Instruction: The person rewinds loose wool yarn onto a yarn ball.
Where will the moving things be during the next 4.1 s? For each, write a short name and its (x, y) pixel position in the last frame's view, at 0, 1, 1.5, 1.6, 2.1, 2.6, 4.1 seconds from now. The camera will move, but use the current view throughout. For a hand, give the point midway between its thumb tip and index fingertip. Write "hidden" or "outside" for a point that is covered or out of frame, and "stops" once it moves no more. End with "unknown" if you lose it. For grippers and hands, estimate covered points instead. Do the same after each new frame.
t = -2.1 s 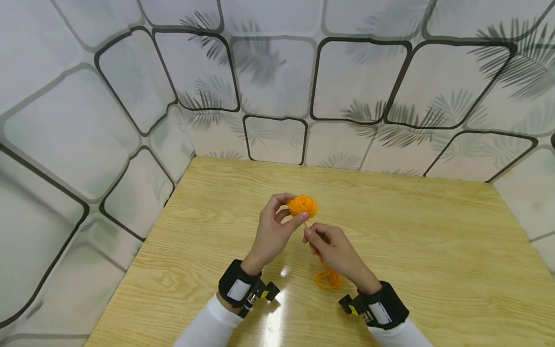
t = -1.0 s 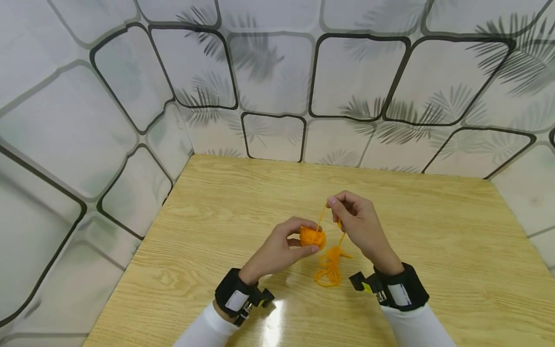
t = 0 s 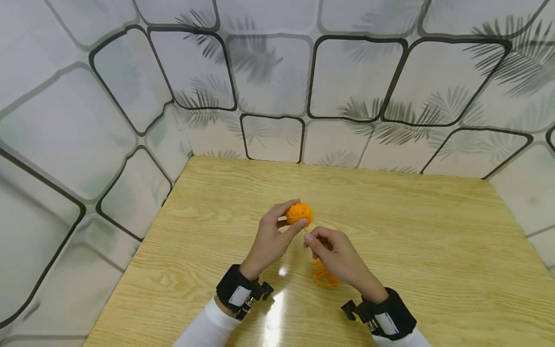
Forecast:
orange yarn ball: (300, 214) (307, 237) (315, 233) (313, 229) (304, 216) stops
left hand: (303, 211) (316, 234) (316, 226) (314, 225) (308, 213) (306, 216) (305, 220)
right hand: (307, 240) (328, 215) (318, 217) (316, 221) (310, 232) (313, 233) (311, 226)

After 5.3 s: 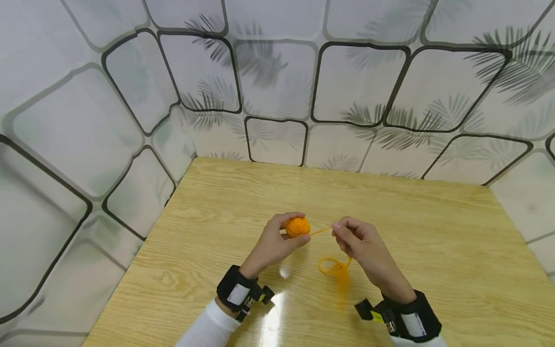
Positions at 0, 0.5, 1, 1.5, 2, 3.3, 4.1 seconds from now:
orange yarn ball: (297, 227) (314, 249) (311, 227) (297, 215) (305, 237) (300, 216) (313, 235)
left hand: (306, 226) (319, 247) (309, 228) (301, 214) (313, 238) (306, 215) (315, 237)
right hand: (334, 231) (345, 207) (320, 226) (308, 245) (325, 224) (314, 237) (324, 210)

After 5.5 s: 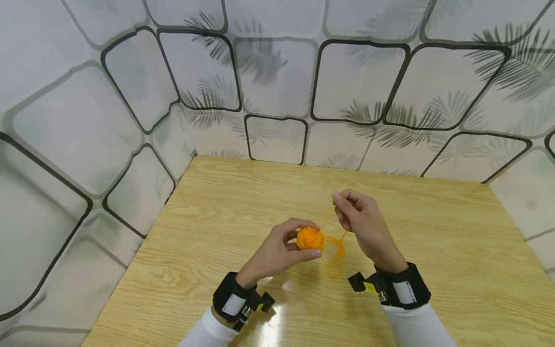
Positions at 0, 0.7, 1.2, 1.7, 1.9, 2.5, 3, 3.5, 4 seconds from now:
orange yarn ball: (310, 240) (298, 207) (293, 212) (311, 242) (315, 249) (301, 215) (295, 212) (303, 229) (309, 237)
left hand: (318, 240) (299, 208) (299, 210) (317, 242) (319, 249) (301, 215) (300, 211) (309, 224) (315, 238)
right hand: (334, 202) (310, 234) (317, 237) (331, 205) (330, 201) (311, 226) (307, 238) (320, 220) (320, 212)

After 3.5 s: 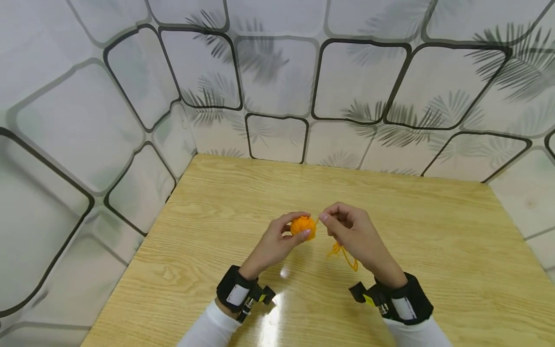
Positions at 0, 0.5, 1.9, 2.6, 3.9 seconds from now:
orange yarn ball: (304, 227) (310, 236) (291, 214) (310, 248) (290, 206)
left hand: (310, 223) (315, 236) (298, 212) (316, 250) (294, 205)
right hand: (321, 219) (321, 211) (314, 243) (337, 201) (301, 249)

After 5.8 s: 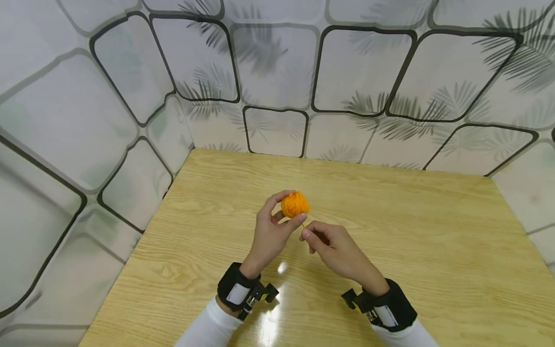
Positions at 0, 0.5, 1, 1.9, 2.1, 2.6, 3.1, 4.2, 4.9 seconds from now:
orange yarn ball: (295, 204) (303, 215) (312, 230) (296, 204) (294, 204) (297, 215) (314, 239) (294, 201) (312, 219)
left hand: (300, 204) (308, 213) (316, 231) (301, 206) (300, 207) (305, 215) (317, 240) (302, 199) (316, 217)
right hand: (303, 237) (318, 226) (322, 205) (307, 234) (310, 238) (324, 233) (332, 207) (310, 230) (320, 209)

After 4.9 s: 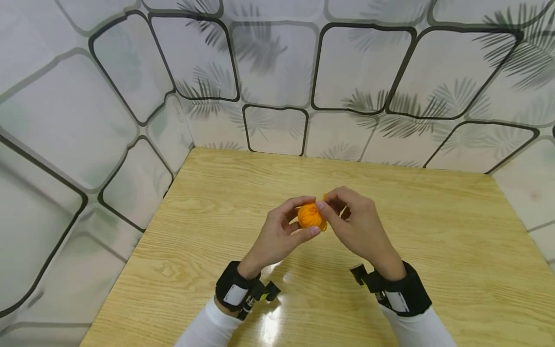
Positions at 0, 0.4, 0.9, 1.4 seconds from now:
left hand: (316, 215) (313, 218) (303, 207) (303, 199)
right hand: (320, 207) (319, 202) (315, 202) (309, 210)

